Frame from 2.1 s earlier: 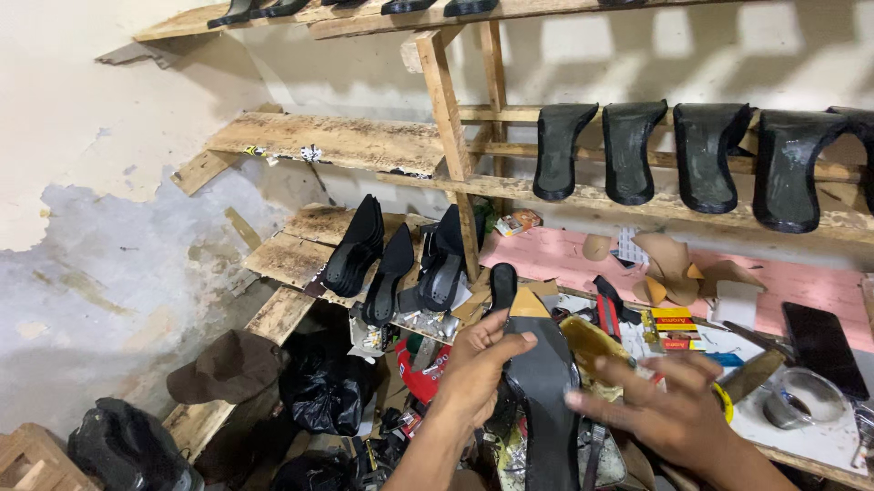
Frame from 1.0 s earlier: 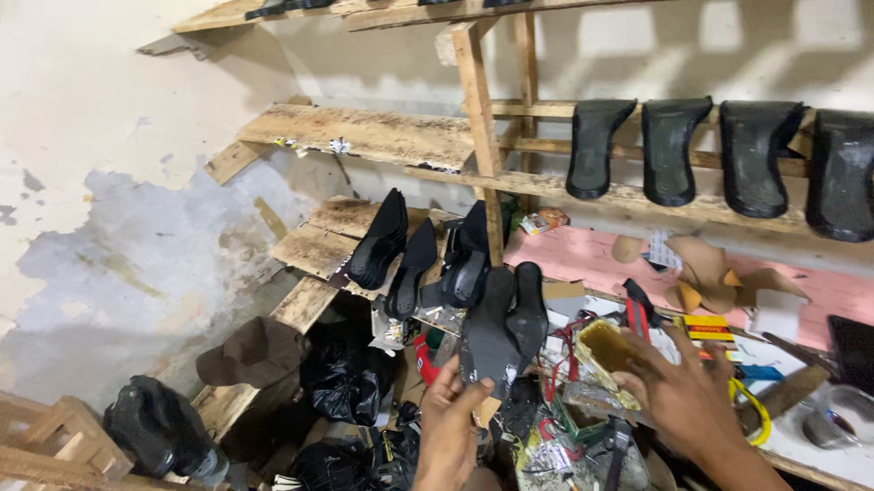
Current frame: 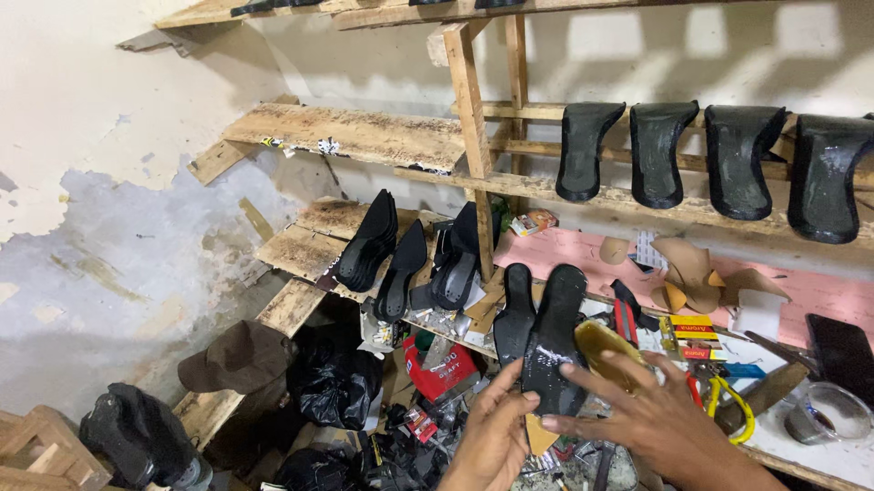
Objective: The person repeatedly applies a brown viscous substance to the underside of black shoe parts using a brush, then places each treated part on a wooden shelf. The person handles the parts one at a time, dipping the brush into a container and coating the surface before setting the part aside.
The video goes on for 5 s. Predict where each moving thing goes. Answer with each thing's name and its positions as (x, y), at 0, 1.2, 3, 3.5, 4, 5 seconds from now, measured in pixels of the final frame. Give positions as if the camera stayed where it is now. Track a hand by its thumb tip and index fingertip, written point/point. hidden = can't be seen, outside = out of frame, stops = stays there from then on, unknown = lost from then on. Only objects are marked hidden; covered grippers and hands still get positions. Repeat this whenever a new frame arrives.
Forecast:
black shoe sole with tan tip: (553, 352) (471, 328) (243, 5) (297, 29) (219, 6) (219, 6)
left hand: (538, 405)/(535, 357) (399, 333)/(463, 300) unknown
right hand: (622, 414)/(542, 420) (583, 347)/(562, 331) (280, 31)/outside (320, 25)/outside (380, 334)/(339, 317) (654, 373)/(648, 333)

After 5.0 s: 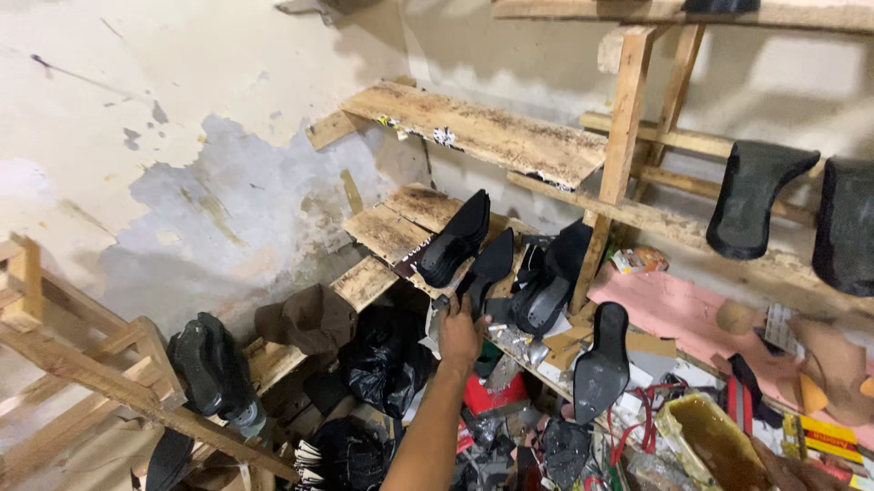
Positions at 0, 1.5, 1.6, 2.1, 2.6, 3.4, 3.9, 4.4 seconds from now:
black shoe sole with tan tip: (485, 270) (633, 486) outside outside outside outside (625, 486) (600, 485)
left hand: (488, 319)/(466, 292) outside/(621, 464) outside/(634, 475) outside/(630, 469) outside/(639, 476) outside/(632, 475) outside/(600, 456) outside/(579, 449)
right hand: (741, 464)/(745, 418) outside/(706, 461) outside/(699, 463) outside/(688, 457) outside/(681, 460) outside/(689, 448) outside/(647, 441) (703, 482)/(717, 458)

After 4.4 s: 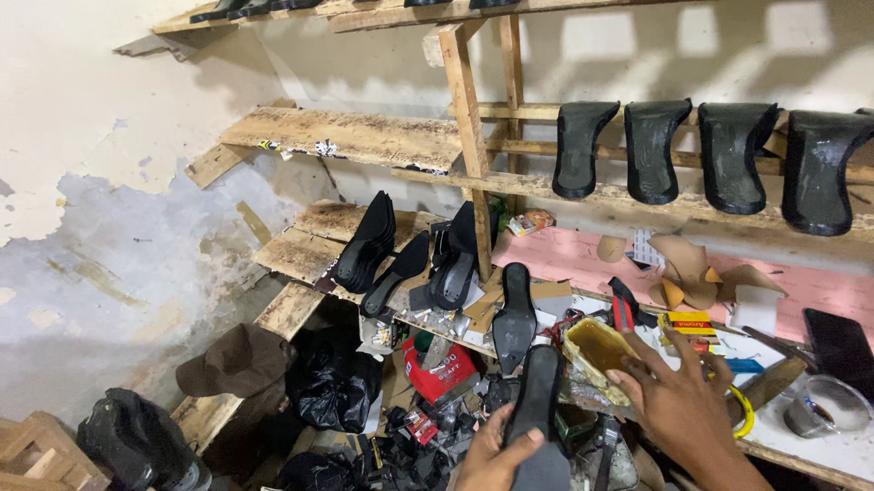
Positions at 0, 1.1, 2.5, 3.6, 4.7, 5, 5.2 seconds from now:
black shoe sole with tan tip: (537, 423) (563, 413) (552, 406) (566, 394) (568, 361) (537, 332) (536, 332)
left hand: (535, 433)/(523, 401) (553, 437)/(549, 391) (527, 433)/(539, 385) (549, 448)/(555, 390) (570, 391)/(552, 342) (551, 365)/(521, 325) (553, 360)/(521, 326)
right hand: (618, 392)/(626, 370) (640, 421)/(588, 378) (638, 392)/(593, 351) (636, 396)/(589, 365) (644, 405)/(602, 363) (625, 447)/(595, 417) (629, 451)/(601, 423)

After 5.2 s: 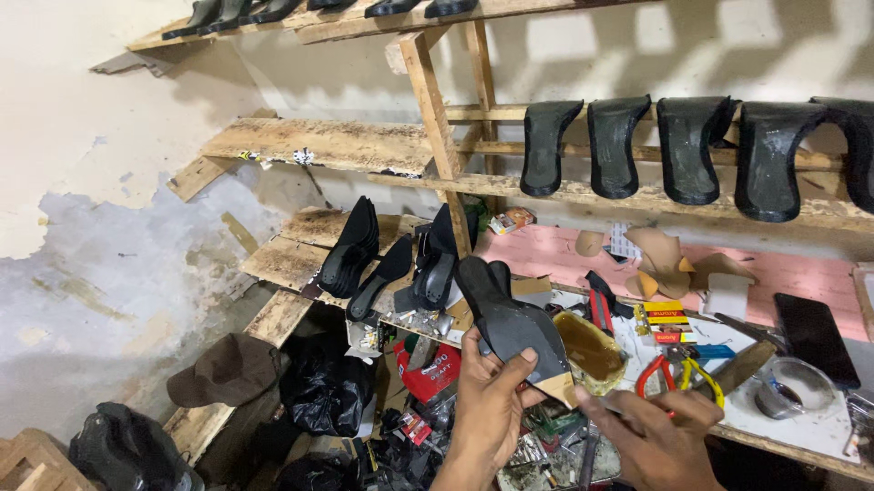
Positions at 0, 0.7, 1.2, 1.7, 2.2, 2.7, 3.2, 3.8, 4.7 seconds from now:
black shoe sole with tan tip: (513, 327) (500, 329) (521, 337) (555, 393) (548, 381) (553, 393) (531, 383) (454, 332) (536, 336)
left hand: (529, 354)/(500, 323) (498, 339)/(459, 281) (517, 310)/(510, 286) (561, 361)/(559, 318) (535, 335)/(536, 304) (546, 350)/(547, 313) (513, 332)/(516, 315) (405, 345)/(393, 345) (533, 403)/(525, 351)
right hand: (606, 439)/(577, 413) (585, 379)/(596, 347) (609, 357)/(599, 345) (622, 341)/(578, 323) (615, 394)/(576, 386) (626, 354)/(569, 340) (608, 417)/(560, 405) (584, 373)/(590, 348) (600, 381)/(533, 339)

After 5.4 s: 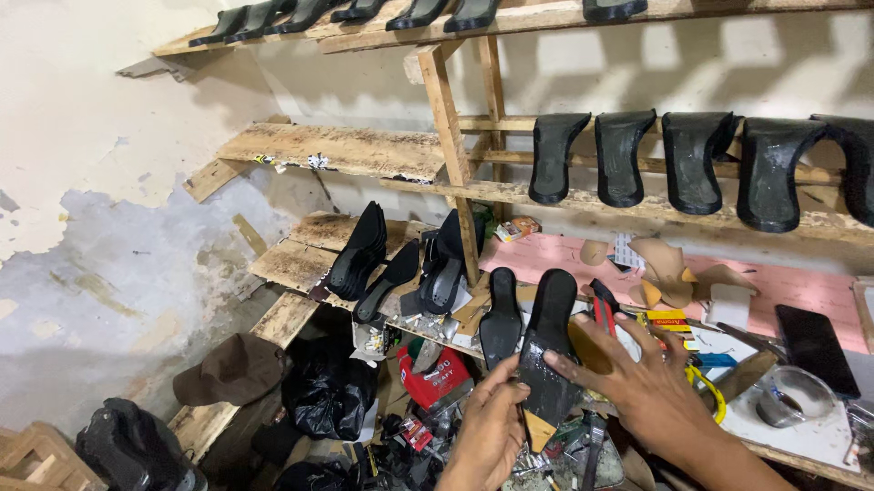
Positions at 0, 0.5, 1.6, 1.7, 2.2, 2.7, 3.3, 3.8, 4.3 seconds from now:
black shoe sole with tan tip: (548, 357) (536, 376) (334, 247) (290, 211) (207, 73) (239, 104) (193, 42) stops
black shoe sole: (471, 15) (471, 15) (471, 15) (471, 15) (471, 15) (471, 15) (471, 15) (534, 61) (512, 36)
black shoe sole: (417, 14) (417, 14) (417, 14) (417, 14) (417, 14) (417, 14) (417, 14) (459, 52) (435, 29)
left hand: (518, 386)/(520, 357) (478, 415)/(501, 384) (274, 226)/(313, 219) (236, 202)/(278, 195) (173, 35)/(214, 71) (220, 55)/(221, 91) (420, 124)/(430, 129) (459, 126)/(479, 137) (419, 124)/(419, 140)
right hand: (619, 396)/(537, 375) (607, 273)/(612, 246) (439, 225)/(419, 180) (433, 217)/(414, 176) (494, 246)/(481, 204) (484, 268)/(475, 239) (498, 175)/(549, 146) (566, 126)/(637, 106) (512, 131)/(579, 118)

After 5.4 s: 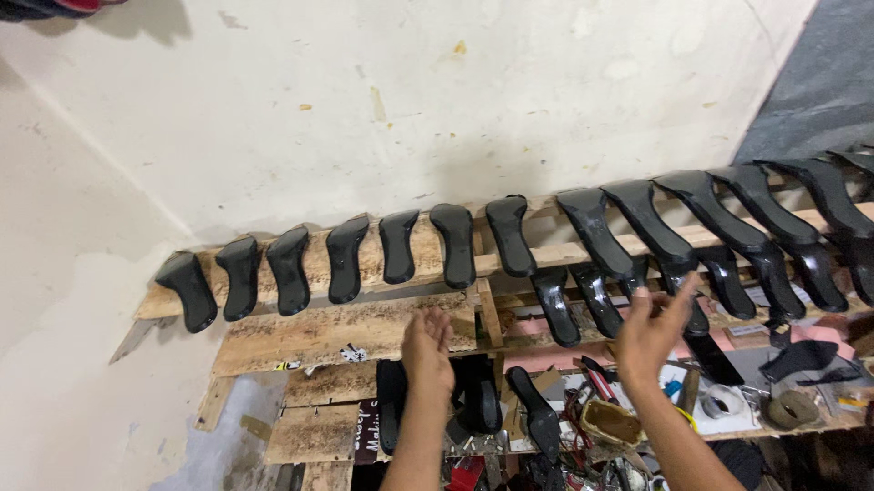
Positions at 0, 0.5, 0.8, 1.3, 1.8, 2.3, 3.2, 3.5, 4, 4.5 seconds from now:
black shoe sole: (511, 235) (509, 233) (530, 237) (532, 236) stops
black shoe sole: (455, 244) (454, 243) (455, 243) (468, 241) (486, 238) stops
black shoe sole: (397, 245) (397, 245) (397, 245) (397, 245) (397, 245) (400, 244) (438, 243) stops
black shoe sole: (345, 258) (345, 258) (345, 258) (345, 258) (345, 258) (345, 258) (345, 258) (352, 256) (390, 252) (393, 252)
left hand: (421, 310)/(431, 307) (464, 292)/(462, 291) (451, 273)/(447, 282) (470, 270)/(468, 279) (462, 270)/(472, 281) (404, 258)/(399, 276) (400, 278)/(414, 285) (341, 278)/(355, 285) (386, 275)/(390, 280) (370, 306)/(385, 300)
right hand: (632, 291)/(694, 270) (531, 262)/(581, 238) (550, 269)/(598, 243) (560, 277)/(593, 256) (553, 309)/(571, 285) (548, 330)/(561, 308) (564, 349)/(579, 333) (575, 353)/(590, 336) (570, 364)/(582, 345) (573, 391)/(579, 367)

